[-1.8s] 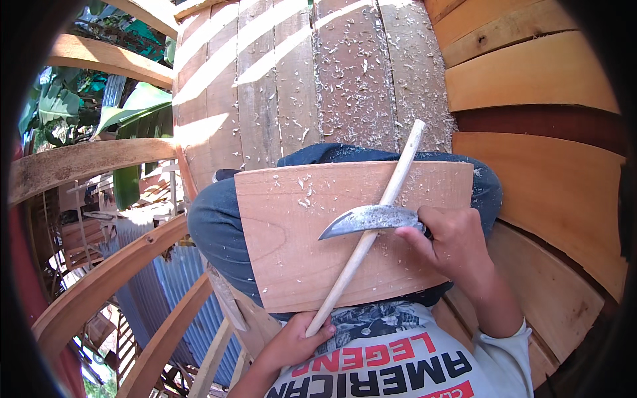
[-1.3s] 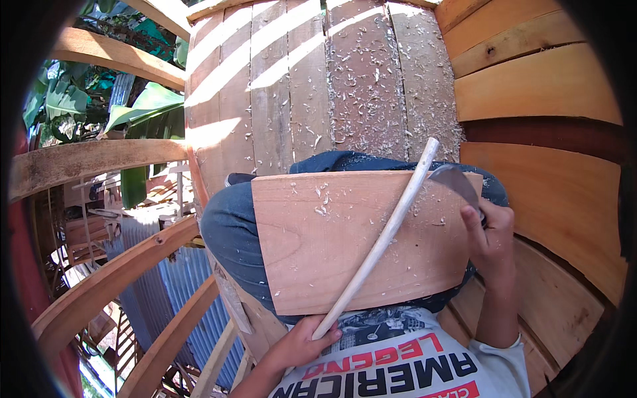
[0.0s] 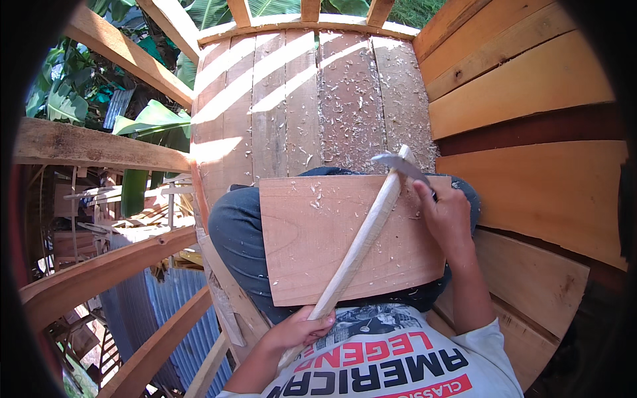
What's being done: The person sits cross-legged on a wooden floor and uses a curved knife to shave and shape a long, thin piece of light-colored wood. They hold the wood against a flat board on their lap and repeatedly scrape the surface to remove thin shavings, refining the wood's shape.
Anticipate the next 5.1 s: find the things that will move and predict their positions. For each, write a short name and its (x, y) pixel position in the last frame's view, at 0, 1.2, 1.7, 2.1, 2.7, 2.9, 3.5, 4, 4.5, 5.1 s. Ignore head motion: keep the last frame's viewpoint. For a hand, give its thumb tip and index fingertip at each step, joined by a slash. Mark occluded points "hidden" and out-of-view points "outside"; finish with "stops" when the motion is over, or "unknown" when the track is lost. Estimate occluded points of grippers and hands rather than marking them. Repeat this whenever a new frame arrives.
long light-colored piece of wood: (357, 254) (366, 258) (366, 261) (369, 256) (371, 257) (373, 256) (371, 251) (374, 250) (368, 251) (315, 242)
curved knife with wooden handle: (415, 174) (396, 231) (406, 212) (411, 201) (410, 202) (390, 234) (425, 176) (435, 174) (485, 156) (459, 187)
left hand: (338, 315)/(332, 323) (340, 326)/(331, 331) (338, 327)/(332, 332) (338, 326)/(332, 333) (341, 326)/(333, 333) (340, 322)/(331, 330) (337, 321)/(332, 331) (338, 325)/(335, 334) (336, 328)/(327, 334) (311, 321)/(303, 326)
right hand: (408, 195)/(425, 209) (395, 239)/(420, 240) (405, 226)/(427, 230) (402, 226)/(422, 232) (406, 224)/(426, 230) (393, 243)/(417, 241) (423, 189)/(437, 203) (424, 193)/(438, 202) (485, 170)/(489, 198) (459, 208)/(449, 229)

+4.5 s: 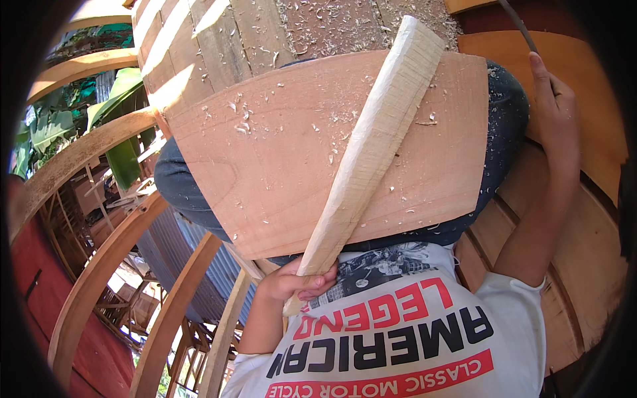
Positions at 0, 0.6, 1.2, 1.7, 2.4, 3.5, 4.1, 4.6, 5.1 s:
long light-colored piece of wood: (362, 167) (283, 169) (291, 171) (194, 193) (363, 56) (389, 113) (394, 125) (373, 101) (335, 147)
curved knife with wooden handle: (525, 35) (492, 70) (515, 70) (512, 67) (491, 119) (428, 169) (469, 90) (402, 163) (384, 187)
left hand: (323, 280)/(319, 281) (291, 275)/(288, 276) (310, 279)/(295, 277) (264, 272)/(253, 264) (346, 233)/(317, 217) (350, 264)/(325, 250) (352, 267)/(331, 255) (324, 245)/(296, 229) (315, 267)/(292, 249)
right hand: (527, 53)/(535, 98) (496, 112)/(478, 148) (488, 88)/(476, 99) (493, 84)/(483, 95) (450, 129)/(462, 152) (446, 141)/(462, 158) (465, 97)/(469, 112) (423, 170)/(440, 153) (411, 212)/(415, 188)

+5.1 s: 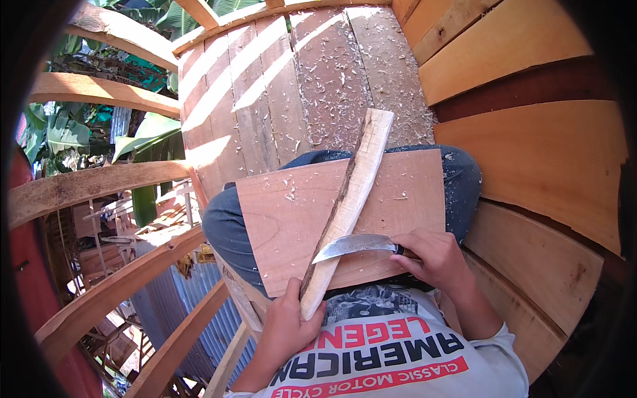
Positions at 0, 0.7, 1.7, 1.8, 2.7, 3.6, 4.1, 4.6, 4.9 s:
long light-colored piece of wood: (342, 217) (361, 227) (367, 235) (367, 235) (361, 226) (366, 224) (363, 222) (350, 219) (346, 219)
curved knife with wooden handle: (376, 243) (368, 266) (400, 216) (383, 237) (422, 165) (397, 194) (409, 177) (424, 162) (401, 178)
left hand: (324, 304)/(306, 291) (328, 312)/(311, 299) (331, 315)/(314, 300) (329, 315)/(312, 301) (325, 308)/(308, 298) stops
right hand: (395, 259)/(397, 242) (391, 271)/(386, 255) (408, 227)/(412, 210) (397, 245)/(398, 229) (424, 195)/(433, 195) (404, 206)/(417, 211) (415, 196)/(426, 201) (424, 185)/(436, 194) (411, 197)/(424, 204)

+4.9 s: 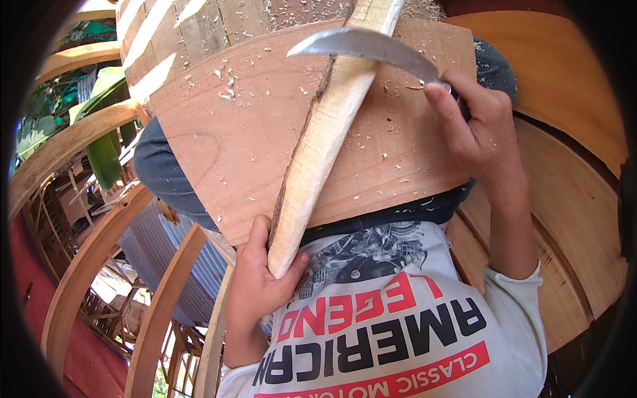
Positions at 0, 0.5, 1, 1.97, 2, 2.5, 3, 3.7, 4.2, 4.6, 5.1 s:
long light-colored piece of wood: (326, 124) (293, 120) (286, 112) (298, 26) (305, 23) (425, 67) (413, 57) (431, 45) (427, 47) (400, 50) (385, 55)
curved knife with wooden handle: (408, 60) (371, 102) (434, 35) (387, 104) (391, 102) (500, 77) (425, 144) (421, 159) (419, 169) (413, 157) (407, 138)
left hand: (307, 258)/(283, 235) (291, 262)/(278, 234) (275, 264)/(270, 243) (339, 281)/(352, 202) (352, 276)/(362, 195) (436, 228)/(441, 190) (415, 222)/(416, 203) (400, 236)/(405, 217) (405, 233)/(409, 199) (392, 232)/(396, 209) (391, 230)/(394, 209)
right hand: (428, 87)/(446, 102) (394, 130)/(411, 124) (424, 101)/(427, 73) (387, 151)/(392, 137) (388, 152)/(393, 138) (437, 120)/(463, 126) (410, 154)/(420, 165) (419, 139)/(441, 155) (416, 150)/(436, 160) (414, 132)/(433, 144) (417, 117)/(429, 122)

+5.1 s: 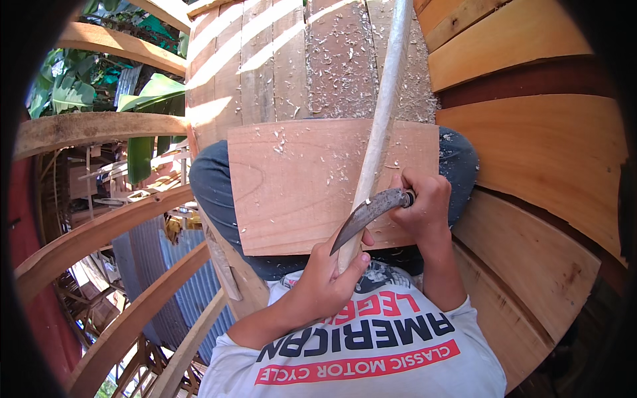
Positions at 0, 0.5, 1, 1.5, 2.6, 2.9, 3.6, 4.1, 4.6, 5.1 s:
long light-colored piece of wood: (378, 144) (378, 160) (382, 146) (355, 138) (351, 161) (346, 169) (341, 175) (345, 182) (346, 181) (353, 179)
curved knife with wooden handle: (386, 201) (483, 139) (390, 180) (368, 197) (371, 176) (390, 156) (404, 124) (374, 148) (397, 124) (418, 122)
left hand: (364, 257)/(368, 245) (359, 270)/(361, 257) (360, 273)/(363, 258) (333, 245)/(333, 228) (333, 230)/(328, 221) (334, 226)/(328, 219) (331, 227)/(326, 222) (332, 229)/(327, 223) (333, 227)/(327, 222) (332, 228)/(337, 216)
right hand: (395, 187)/(403, 191) (463, 136)/(466, 153) (399, 175)/(405, 182) (375, 202)/(391, 204) (387, 213)/(383, 191) (405, 180)/(399, 158) (416, 145)/(408, 126) (394, 161)/(383, 141) (410, 152)/(410, 135) (421, 153)/(422, 138)

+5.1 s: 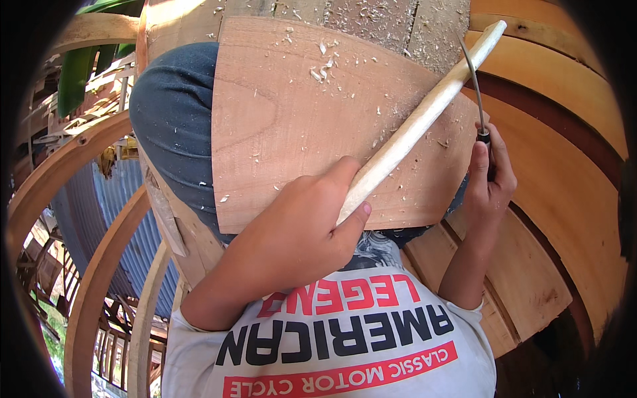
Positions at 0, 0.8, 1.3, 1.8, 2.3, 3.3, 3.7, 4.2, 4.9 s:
long light-colored piece of wood: (398, 147) (390, 130) (378, 115) (373, 99) (376, 94) (377, 104) (374, 117) (377, 137) (377, 139)
curved knife with wooden handle: (480, 107) (477, 102) (433, 114) (424, 109) (394, 127) (380, 146) (422, 118) (457, 104) (449, 110)
left hand: (358, 208)/(360, 189) (355, 204)/(358, 183) (348, 197)/(352, 175) (345, 192)/(344, 174) (348, 195)/(340, 173) (341, 197)/(342, 177) (344, 201)/(342, 180) (348, 215)/(351, 196) (355, 205)/(348, 191)
right hand: (473, 142)/(475, 125) (468, 142)/(475, 125) (452, 156)/(455, 139) (445, 153)/(451, 134) (423, 163)/(437, 143) (412, 190)/(420, 165) (423, 173)/(434, 163) (453, 131)/(460, 160) (439, 142)/(451, 167)

